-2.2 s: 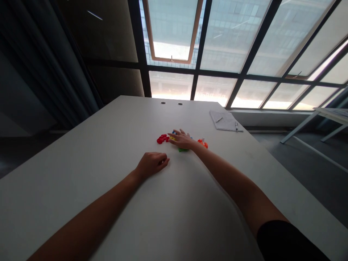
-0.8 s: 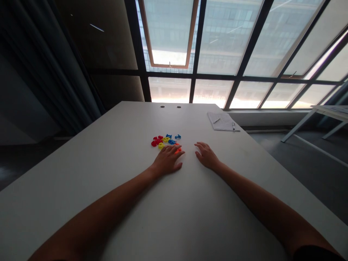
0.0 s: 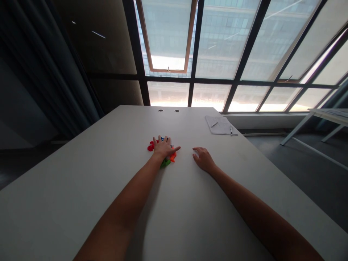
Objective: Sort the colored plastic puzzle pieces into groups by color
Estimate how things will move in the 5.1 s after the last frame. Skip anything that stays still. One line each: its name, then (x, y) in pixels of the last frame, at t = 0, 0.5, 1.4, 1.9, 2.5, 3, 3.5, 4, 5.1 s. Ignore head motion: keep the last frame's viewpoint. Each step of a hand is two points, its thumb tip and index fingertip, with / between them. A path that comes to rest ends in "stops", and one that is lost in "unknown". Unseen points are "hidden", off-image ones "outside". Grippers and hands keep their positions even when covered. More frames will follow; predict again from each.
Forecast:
pile of colored plastic puzzle pieces: (163, 152) (160, 155) (153, 156) (150, 150) (149, 150) (146, 155) stops
left hand: (180, 147)/(171, 138) (165, 151)/(165, 144) (171, 152)/(170, 145) (164, 157)/(167, 154) (162, 157)/(163, 150) (173, 165)/(178, 163) (172, 164)/(176, 164) (169, 166)/(174, 165) (175, 176)/(177, 170)

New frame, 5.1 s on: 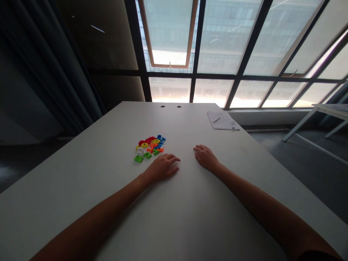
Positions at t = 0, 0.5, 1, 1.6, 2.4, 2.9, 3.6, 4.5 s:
pile of colored plastic puzzle pieces: (150, 147) (150, 147) (150, 147) (152, 146) (153, 145) (152, 146) (187, 157) (192, 170)
left hand: (178, 169)/(180, 163) (180, 179)/(179, 157) (179, 180)/(178, 159) (166, 144)/(164, 139) (164, 147)/(162, 140) (164, 148)/(162, 142) (199, 163)/(198, 154) (152, 154)/(152, 146)
right hand: (196, 154)/(193, 150) (192, 172)/(189, 158) (190, 175)/(189, 159) (190, 175)/(189, 159) unknown

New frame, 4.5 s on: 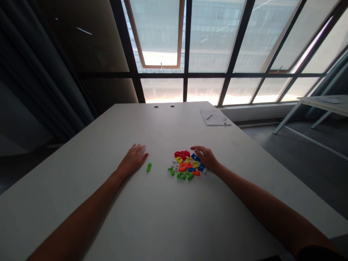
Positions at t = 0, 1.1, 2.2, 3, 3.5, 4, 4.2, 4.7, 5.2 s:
long green puzzle piece: (149, 167) (165, 175) stops
red puzzle piece: hidden (179, 153) (171, 137) (168, 128) stops
red puzzle piece: hidden hidden hidden (184, 152) (184, 152) (182, 144) (181, 140) (179, 136) (176, 131)
left hand: (147, 153)/(147, 146) (174, 160)/(179, 155) (174, 142)/(174, 138) (166, 143)/(167, 140) (163, 153)/(166, 149) stops
right hand: (195, 149)/(190, 149) (195, 150)/(193, 152) (195, 152)/(192, 153) (195, 152)/(192, 152) (193, 153)/(187, 150) (184, 146)/(181, 145) (183, 140)/(180, 141) (181, 136)/(177, 134) (180, 136)/(176, 133)

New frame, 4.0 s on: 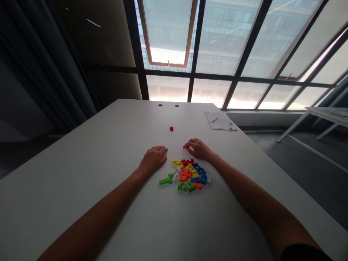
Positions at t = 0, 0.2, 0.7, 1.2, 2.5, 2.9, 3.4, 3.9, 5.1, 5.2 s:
red puzzle piece: (186, 146) (185, 142) (183, 138) (181, 132) (174, 127) stops
red puzzle piece: (191, 161) (191, 161) (191, 161) (191, 161) (191, 161) (191, 161) (192, 149) (185, 140) (174, 132) (174, 132)
right hand: (188, 149)/(185, 148) (187, 142)/(184, 143) (185, 138)/(181, 136) (184, 139)/(180, 134) (182, 137)/(178, 126) (190, 153)/(184, 154) (197, 154)/(191, 151) (191, 144)/(184, 139) (177, 135)/(172, 130) (177, 135)/(172, 129)

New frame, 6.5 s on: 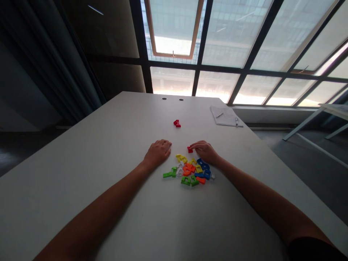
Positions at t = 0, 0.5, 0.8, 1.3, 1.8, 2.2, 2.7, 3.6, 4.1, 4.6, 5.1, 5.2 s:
red puzzle piece: (190, 149) (191, 130) (187, 125) (182, 123) stops
yellow puzzle piece: (193, 162) (193, 162) (193, 162) (193, 162) (193, 162) (193, 162) (193, 162) (190, 152) (194, 146) (196, 139) (194, 131) (194, 128)
right hand: (196, 149)/(189, 150) (194, 136)/(190, 130) (190, 129)/(186, 124) (184, 128)/(182, 122) (183, 129)/(181, 123) (187, 129)/(185, 126) (193, 154)/(190, 155) (192, 151)/(191, 150) (193, 148)/(193, 151) (198, 144)/(195, 142) (193, 139)/(193, 133) (191, 136)/(192, 129)

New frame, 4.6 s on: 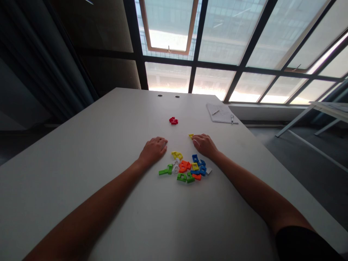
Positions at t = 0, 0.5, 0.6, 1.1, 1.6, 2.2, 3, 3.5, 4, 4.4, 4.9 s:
yellow puzzle piece: (191, 136) (190, 128) (190, 125) (189, 120) stops
yellow puzzle piece: (179, 156) (179, 156) (179, 156) (179, 156) (179, 156) (179, 156) (186, 148) (197, 136) (195, 126) (194, 123) (193, 121)
white puzzle piece: (209, 170) (209, 170) (209, 170) (209, 170) (217, 181) (206, 184) stops
right hand: (194, 141)/(191, 139) (189, 136)/(188, 130) (187, 133)/(188, 126) (184, 127)/(187, 120) (187, 133)/(187, 130) (190, 135)/(186, 135) (189, 150)/(186, 153) (197, 138)/(194, 132) (197, 130)/(195, 123) (194, 129)/(193, 124) (193, 127)/(191, 122)

